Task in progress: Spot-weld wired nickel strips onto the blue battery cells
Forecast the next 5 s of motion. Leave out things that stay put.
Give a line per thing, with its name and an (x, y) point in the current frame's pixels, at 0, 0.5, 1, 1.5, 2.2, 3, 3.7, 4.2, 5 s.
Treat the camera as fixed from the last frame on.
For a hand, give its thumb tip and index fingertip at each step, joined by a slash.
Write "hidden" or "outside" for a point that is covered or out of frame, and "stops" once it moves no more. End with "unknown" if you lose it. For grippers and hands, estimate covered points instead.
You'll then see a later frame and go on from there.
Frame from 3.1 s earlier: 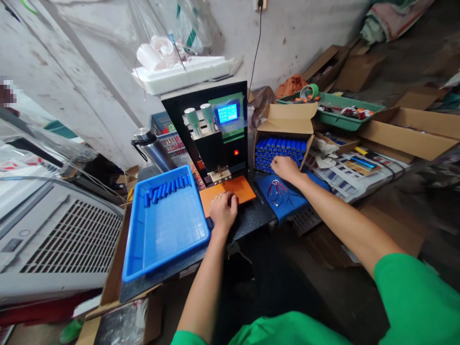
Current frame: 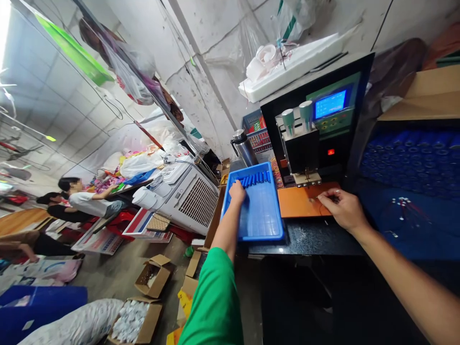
blue battery cell: (240, 191) (243, 198) (301, 193) (307, 189) (307, 189) (307, 189) (307, 189) (311, 189) (317, 193)
nickel strip with red and black wires: (316, 199) (320, 196) (325, 193) (323, 188) (315, 184) (315, 184) (314, 185) (323, 188) (322, 191)
left hand: (241, 188)/(240, 184) (242, 202)/(242, 199) (308, 194)/(306, 193) (313, 192)/(310, 190) (313, 192)/(310, 188) (312, 192)/(310, 189) (312, 192)/(310, 188) (312, 196)/(309, 185) (317, 196)/(311, 198)
right hand: (319, 196)/(321, 198) (322, 191)/(324, 194) (328, 187)/(330, 190) (326, 186)/(326, 189) (314, 183)/(311, 186) (313, 183)/(313, 185) (317, 188)/(318, 191) (323, 186)/(327, 192) (323, 188)/(326, 197)

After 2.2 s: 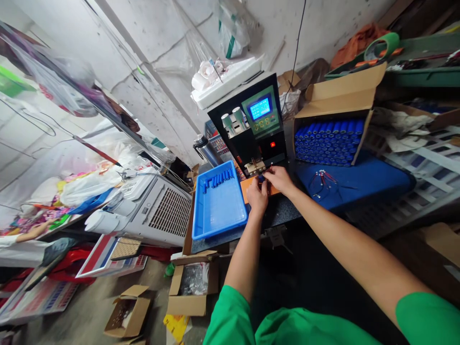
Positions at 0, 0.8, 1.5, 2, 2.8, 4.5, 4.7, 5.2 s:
right hand: (263, 173)/(263, 176) (263, 173)/(263, 175) (266, 177)/(268, 179) (269, 174)/(273, 179) (268, 176)/(273, 182) (269, 170)/(274, 175) (268, 170)/(273, 175) (260, 172)/(264, 176)

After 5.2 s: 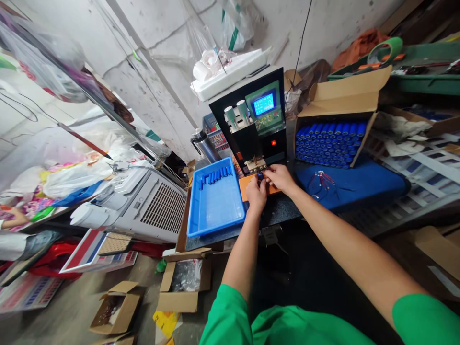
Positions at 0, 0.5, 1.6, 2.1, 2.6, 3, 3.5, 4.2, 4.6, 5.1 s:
blue battery cell: (259, 177) (260, 177) (261, 177) (266, 178) (321, 140) (303, 131) (300, 130) hidden hidden hidden
right hand: (260, 170)/(264, 174) (259, 171)/(265, 175) (271, 175)/(271, 175) (266, 179)/(267, 179) (314, 138)/(315, 135) (301, 132)/(301, 126) (298, 130)/(299, 130) (303, 127)/(301, 122) (308, 153)/(307, 154) (310, 168)/(314, 169)

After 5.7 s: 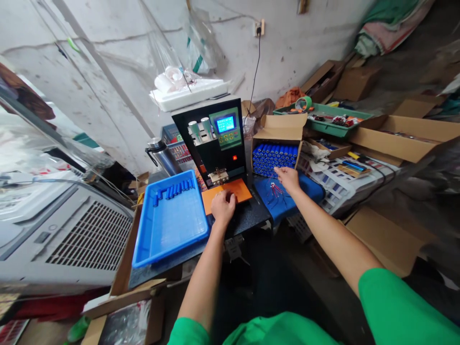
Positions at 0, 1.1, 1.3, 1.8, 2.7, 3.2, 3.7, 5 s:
nickel strip with red and black wires: (276, 174) (245, 203) (237, 205) (227, 207) (227, 200) (226, 199) (229, 196) (230, 189)
left hand: (233, 194)/(231, 191) (240, 204)/(239, 207) (234, 206)/(233, 210) (226, 209)/(225, 213) (164, 196)/(168, 196) (163, 195)/(167, 195) (176, 191)/(173, 189) unknown
right hand: (273, 166)/(277, 173) (247, 191)/(247, 194) (234, 205)/(237, 205) (224, 207)/(229, 209) (226, 198)/(229, 202) (226, 196)/(228, 200) (229, 192)/(231, 196) (229, 186)/(229, 189)

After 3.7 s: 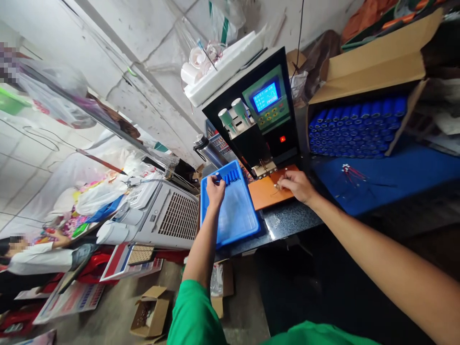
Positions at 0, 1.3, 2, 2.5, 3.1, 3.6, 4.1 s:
blue battery cell: (216, 180) hidden (271, 183) stops
nickel strip with red and black wires: (278, 185) (279, 176) (276, 175) (275, 175) (275, 176) (277, 179) (279, 181)
right hand: (279, 181)/(281, 185) (277, 174)/(278, 176) (276, 173)/(277, 177) (276, 174)/(277, 178) (276, 173)/(277, 178) (275, 180)/(282, 183) (274, 180)/(285, 184)

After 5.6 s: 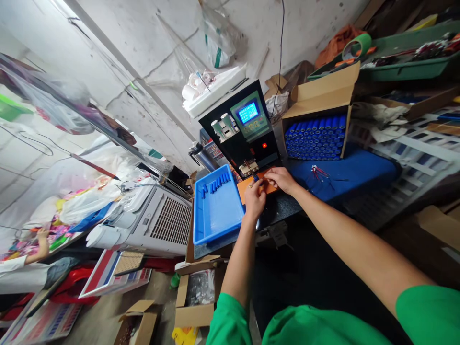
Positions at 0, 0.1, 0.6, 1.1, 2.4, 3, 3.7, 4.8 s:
blue battery cell: (256, 179) (255, 179) (253, 181) (254, 178) (256, 179) (256, 179) (259, 182) (285, 132)
left hand: (262, 190)/(264, 180) (263, 190)/(264, 178) (261, 179)/(261, 183) (260, 180)/(260, 178) stops
right hand: (263, 175)/(268, 178) (263, 175)/(268, 178) (262, 173)/(268, 177) (261, 172)/(267, 176) (255, 173)/(259, 178) (255, 173)/(259, 178) (260, 180)/(258, 176) (283, 131)/(285, 129)

